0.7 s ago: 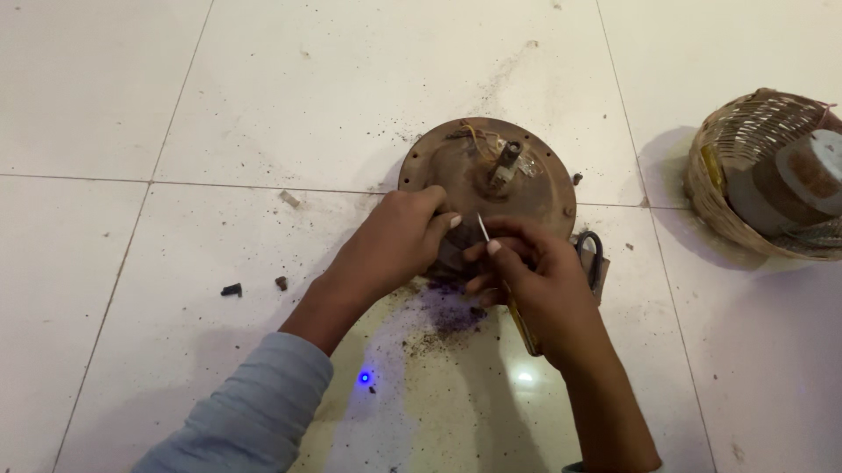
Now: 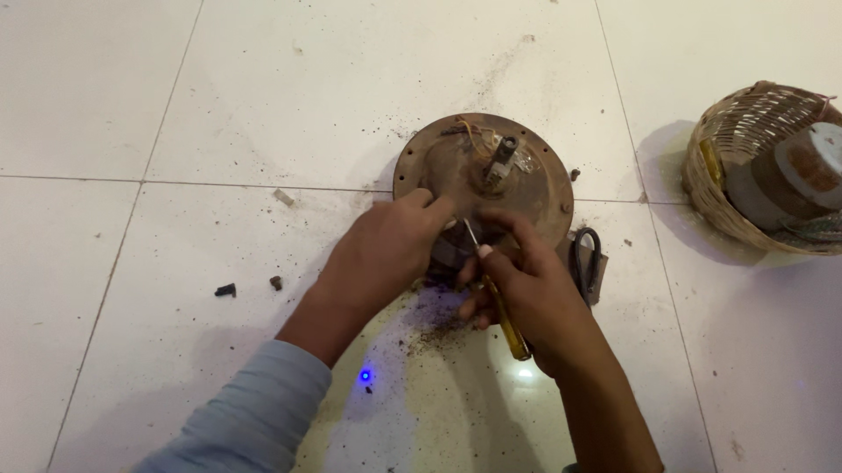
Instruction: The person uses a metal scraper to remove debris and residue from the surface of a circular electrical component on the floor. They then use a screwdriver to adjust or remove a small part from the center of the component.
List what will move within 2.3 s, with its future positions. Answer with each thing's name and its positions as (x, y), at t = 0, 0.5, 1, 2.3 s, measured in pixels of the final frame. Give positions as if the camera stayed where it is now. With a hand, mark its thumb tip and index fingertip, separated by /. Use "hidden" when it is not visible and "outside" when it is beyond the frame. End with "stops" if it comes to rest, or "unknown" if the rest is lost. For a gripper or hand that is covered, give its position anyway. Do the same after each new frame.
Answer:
yellow-handled screwdriver: (497, 294) (498, 294) (499, 291) (514, 261)
right hand: (486, 253)/(471, 223) (482, 248)/(466, 239) (479, 247)/(465, 237) (485, 227)/(476, 225)

